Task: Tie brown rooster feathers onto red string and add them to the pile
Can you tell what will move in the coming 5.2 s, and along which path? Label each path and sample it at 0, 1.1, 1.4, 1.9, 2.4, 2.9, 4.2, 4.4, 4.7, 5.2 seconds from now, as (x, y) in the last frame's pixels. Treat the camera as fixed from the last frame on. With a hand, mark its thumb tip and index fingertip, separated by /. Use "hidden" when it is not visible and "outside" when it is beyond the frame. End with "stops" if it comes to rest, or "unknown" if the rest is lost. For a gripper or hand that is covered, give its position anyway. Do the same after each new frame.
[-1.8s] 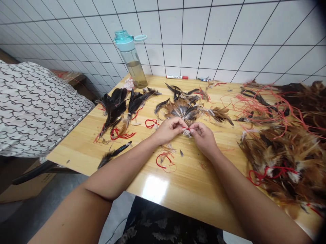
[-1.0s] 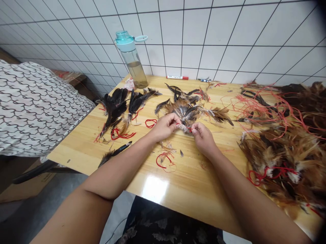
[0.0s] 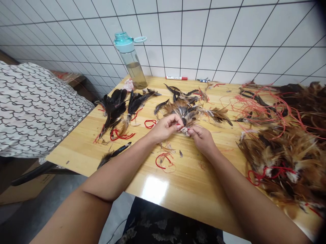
brown feather bundle tied with red string: (185, 127) (186, 126) (187, 125) (191, 123) (206, 120) (305, 161) hidden hidden hidden hidden
left hand: (185, 126)/(181, 126) (186, 130)/(184, 126) (188, 131)/(182, 126) (183, 129)/(187, 122) (178, 125)/(182, 124) (176, 124)/(180, 124) (167, 126)/(169, 128) (171, 128)/(170, 130) (175, 133)/(175, 133) (176, 131)/(177, 130)
right hand: (188, 130)/(188, 138) (186, 132)/(186, 133) (185, 132)/(193, 138) (190, 132)/(190, 132) (198, 129)/(199, 131) (304, 170)/(306, 176) (187, 130)/(187, 125) (179, 135)/(179, 128) (180, 136)/(177, 140) (180, 132)/(179, 138)

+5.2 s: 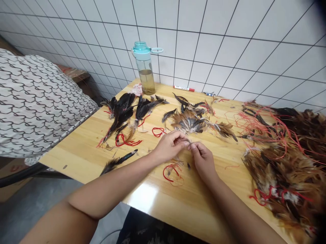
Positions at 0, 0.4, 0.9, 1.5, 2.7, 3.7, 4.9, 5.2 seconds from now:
small bunch of loose brown feathers: (188, 144) (187, 145) (202, 137) (198, 136) (189, 143) (195, 138) stops
loop of red string: (158, 132) (158, 132) (167, 139) (168, 141) (158, 133) (168, 144) (157, 133) (157, 133)
left hand: (187, 143)/(188, 142) (186, 145)/(186, 147) (163, 124)/(165, 125) (161, 136)/(167, 139) (187, 145)/(185, 143) (168, 136)/(170, 138) (178, 133)/(175, 135) (183, 136)/(182, 134)
right hand: (191, 145)/(188, 151) (185, 149)/(183, 154) (199, 139)/(196, 144) (195, 141)/(192, 146) (185, 148)/(187, 154) (191, 143)/(189, 149) stops

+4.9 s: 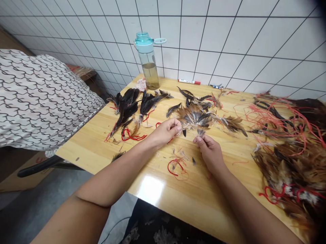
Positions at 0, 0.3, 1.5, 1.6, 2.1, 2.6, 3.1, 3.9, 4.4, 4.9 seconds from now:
small bunch of loose brown feathers: (201, 133) (200, 133) (200, 136) (198, 136) (198, 136) (203, 133) (197, 136) (197, 136) (195, 135) (193, 134)
left hand: (182, 127)/(180, 129) (188, 131)/(187, 128) (186, 133)/(188, 133) (193, 140)/(195, 139) (191, 141)/(189, 143) (175, 132)/(173, 134) (195, 142)/(193, 139) (192, 137)/(192, 136) (196, 140)/(189, 142) (196, 138)/(188, 140)
right hand: (197, 138)/(194, 143) (196, 138)/(193, 143) (193, 141)/(195, 146) (191, 144)/(192, 147) (191, 143)/(194, 147) (196, 138)/(198, 144) (190, 144)/(190, 147) stops

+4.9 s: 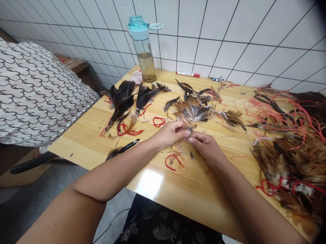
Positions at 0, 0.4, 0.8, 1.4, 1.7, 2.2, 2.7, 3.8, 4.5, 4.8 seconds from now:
small bunch of loose brown feathers: (192, 128) (198, 126) (198, 126) (193, 129) (192, 131) (205, 122) (212, 119) (207, 118) (200, 121) (201, 123)
loop of red string: (159, 122) (159, 122) (159, 122) (159, 122) (159, 122) (168, 134) (161, 122) stops
left hand: (194, 133)/(187, 135) (187, 137)/(187, 135) (182, 147)/(183, 151) (184, 134)/(186, 137) (186, 135)/(185, 139) (174, 117)/(177, 115) (192, 118)/(195, 117) (193, 121)/(190, 123) (198, 125)/(194, 124) (195, 129)/(193, 129)
right hand: (187, 138)/(187, 142) (192, 133)/(193, 139) (194, 132)/(194, 138) (190, 136)/(191, 140) (187, 139)/(187, 143) (199, 129)/(198, 133) (208, 125)/(206, 128) (202, 127)/(200, 133) (197, 130)/(198, 136) (195, 131)/(197, 138)

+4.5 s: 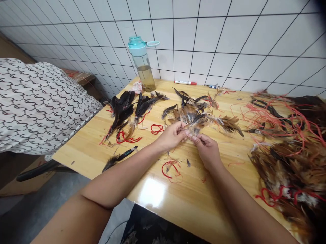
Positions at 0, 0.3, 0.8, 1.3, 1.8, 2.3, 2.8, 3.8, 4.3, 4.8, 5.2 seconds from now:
loop of red string: (157, 129) (157, 129) (165, 140) (155, 130) stops
left hand: (192, 132)/(189, 131) (190, 136)/(188, 136) (171, 122)/(176, 121) (178, 123)/(180, 124) (179, 122)/(181, 124) (187, 134)/(187, 135) (190, 138)/(189, 139) (177, 125)/(178, 126) (181, 129)/(182, 131) (187, 136)/(186, 138) (189, 137)/(187, 137)

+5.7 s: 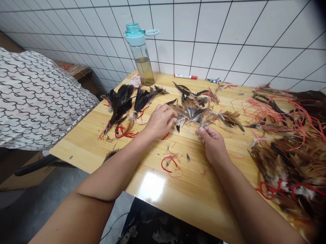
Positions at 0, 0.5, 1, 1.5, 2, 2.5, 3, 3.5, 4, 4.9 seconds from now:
small bunch of loose brown feathers: (205, 119) (202, 120) (196, 123) (196, 124) (203, 121) (202, 121) (200, 120) (192, 124) (198, 121) (215, 116)
left hand: (175, 119)/(177, 118) (183, 124)/(183, 125) (187, 129)/(186, 131) (188, 127)/(190, 125) (185, 127)/(188, 128) (179, 122)/(181, 124) (178, 127)/(179, 130) (185, 131)/(183, 133) (186, 124)/(188, 123) (198, 135)/(198, 135)
right hand: (199, 128)/(199, 134) (196, 130)/(196, 136) (194, 133)/(196, 140) (191, 134)/(193, 140) (196, 130)/(195, 135) (195, 131)/(194, 135) (195, 131)/(194, 136) (191, 134)/(193, 141) (193, 132)/(195, 137) (207, 124)/(206, 130)

